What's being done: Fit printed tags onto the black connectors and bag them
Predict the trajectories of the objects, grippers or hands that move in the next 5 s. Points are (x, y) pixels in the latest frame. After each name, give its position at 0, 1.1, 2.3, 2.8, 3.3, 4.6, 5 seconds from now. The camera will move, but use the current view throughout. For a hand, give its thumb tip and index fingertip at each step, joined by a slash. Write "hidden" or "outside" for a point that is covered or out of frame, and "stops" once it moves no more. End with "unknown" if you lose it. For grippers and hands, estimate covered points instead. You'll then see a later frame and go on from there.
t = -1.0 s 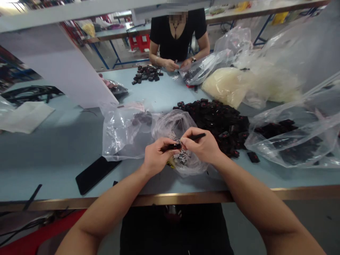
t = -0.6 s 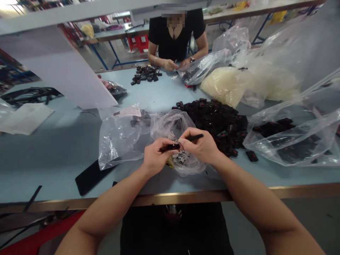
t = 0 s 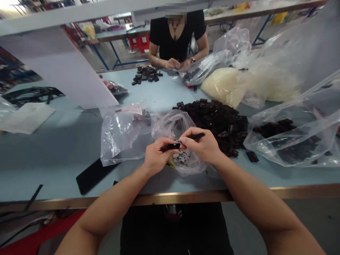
black tweezers: (194, 137) (197, 136) (184, 143) (239, 109) (208, 125) hidden hidden
left hand: (179, 150)/(175, 144) (179, 149)/(174, 144) (175, 145)/(164, 138) (157, 133)/(153, 136) (142, 131)/(142, 122) (147, 137)/(149, 127) (160, 143)/(161, 139)
right hand: (181, 139)/(182, 143) (182, 138)/(184, 142) (172, 144)/(170, 143) (230, 99)/(227, 102) (200, 118)/(197, 121) (182, 147)/(180, 146) (183, 145)/(181, 149)

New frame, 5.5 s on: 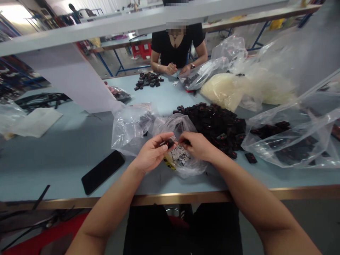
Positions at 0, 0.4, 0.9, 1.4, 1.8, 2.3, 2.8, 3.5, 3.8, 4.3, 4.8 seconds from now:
black tweezers: (186, 142) (191, 136) (194, 134) (194, 138) (191, 139) (190, 142) (189, 141) (194, 134) (195, 133) (195, 134) (193, 137)
black connector: (168, 143) (170, 142) (172, 144) (175, 146) (175, 146) (175, 147) (173, 150) (175, 146) stops
left hand: (170, 145)/(171, 136) (172, 145)/(169, 137) (175, 147)/(174, 141) (176, 149)/(174, 142) (176, 150)/(174, 143) (177, 151)/(172, 144) (179, 155)/(173, 148) (176, 148)/(173, 141) (174, 145)/(173, 144) (175, 146)/(171, 140) (177, 149)/(171, 144)
right hand: (184, 144)/(179, 144) (181, 139)/(177, 139) (182, 138)/(182, 137) (180, 142)/(179, 142) (178, 140)/(178, 144) (174, 143)/(177, 147) (173, 150)/(181, 150) (180, 136)/(181, 136) (181, 135)/(181, 134) (181, 137)/(180, 135) (178, 143)/(179, 142)

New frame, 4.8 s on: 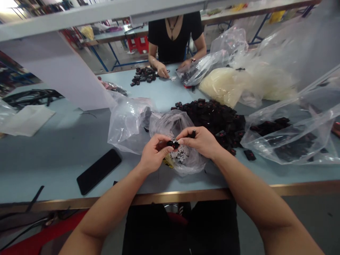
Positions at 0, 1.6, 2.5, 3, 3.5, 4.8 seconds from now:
left hand: (175, 147)/(169, 142) (169, 142)/(170, 140) (173, 144)/(172, 140) stops
right hand: (176, 142)/(177, 141) (201, 115)/(185, 135) (179, 138)/(179, 137) (179, 138)/(179, 138) (179, 139)/(179, 141) (179, 139)/(179, 141)

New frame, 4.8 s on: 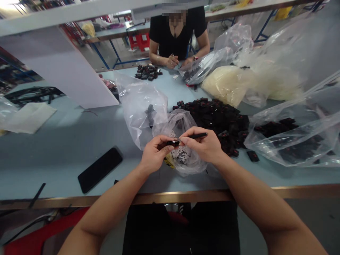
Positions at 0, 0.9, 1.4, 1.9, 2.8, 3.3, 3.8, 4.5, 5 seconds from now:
black tweezers: (196, 136) (193, 138) (194, 136) (194, 136) (194, 136) (193, 137) (197, 135) (216, 118) (214, 117)
left hand: (176, 146)/(174, 141) (176, 147)/(174, 142) (176, 145)/(174, 141) (176, 145)/(174, 141) (177, 147)/(175, 143) (177, 148)/(175, 143) (176, 147)/(174, 142) (160, 135)/(159, 132) (141, 130)/(145, 127)
right hand: (182, 139)/(181, 141) (181, 140)/(180, 143) (181, 138)/(181, 140) (180, 139)/(181, 141) (179, 140)/(180, 142) (180, 140)/(180, 143) (181, 138)/(181, 140) (205, 113)/(202, 112) (209, 113)/(207, 109)

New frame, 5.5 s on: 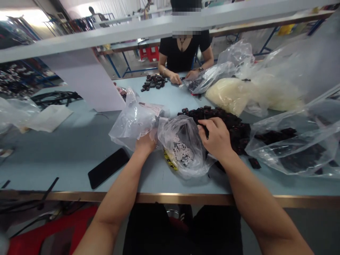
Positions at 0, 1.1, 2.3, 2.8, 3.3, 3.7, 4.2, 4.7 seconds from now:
black tweezers: (206, 130) hidden (196, 138) stops
black connector: hidden (170, 150) (172, 148) (174, 145) (173, 147) (173, 144) (175, 145) (177, 150)
left hand: (160, 135)/(159, 131) (175, 154)/(177, 148) (178, 146)/(178, 145) (179, 148)/(176, 141) (178, 148)/(172, 144) (176, 145)/(175, 139) (177, 145)/(174, 141) (181, 152)/(182, 140)
right hand: (200, 126)/(197, 123) (184, 151)/(183, 153) (184, 139)/(187, 140) (184, 142)/(186, 142) (185, 140)/(186, 141) (185, 143)/(184, 140) (184, 140)/(186, 141) (183, 139)/(183, 140)

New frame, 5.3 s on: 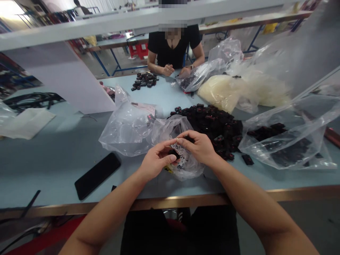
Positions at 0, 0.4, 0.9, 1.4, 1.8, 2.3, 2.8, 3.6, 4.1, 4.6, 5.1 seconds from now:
black tweezers: (189, 140) (190, 139) (187, 145) (188, 147) (189, 141) (192, 136) (188, 143) (186, 147) (195, 140) (191, 137) (193, 141)
left hand: (177, 157)/(177, 141) (178, 157)/(177, 143) (175, 154)/(168, 147) (179, 161)/(173, 153) (177, 155)/(171, 148) (173, 152)/(170, 150) (177, 156)/(169, 150) (180, 162)/(175, 156) (174, 153)/(171, 147) (175, 153)/(168, 143) (176, 155)/(169, 147)
right hand: (177, 139)/(176, 140) (177, 140)/(178, 142) (176, 147)/(174, 150) (176, 155)/(177, 154) (177, 148)/(178, 147) (180, 141)/(178, 137) (174, 152)/(177, 150) (176, 162)/(180, 156) (189, 123)/(183, 136) (193, 128)/(182, 138) (179, 145)/(180, 146)

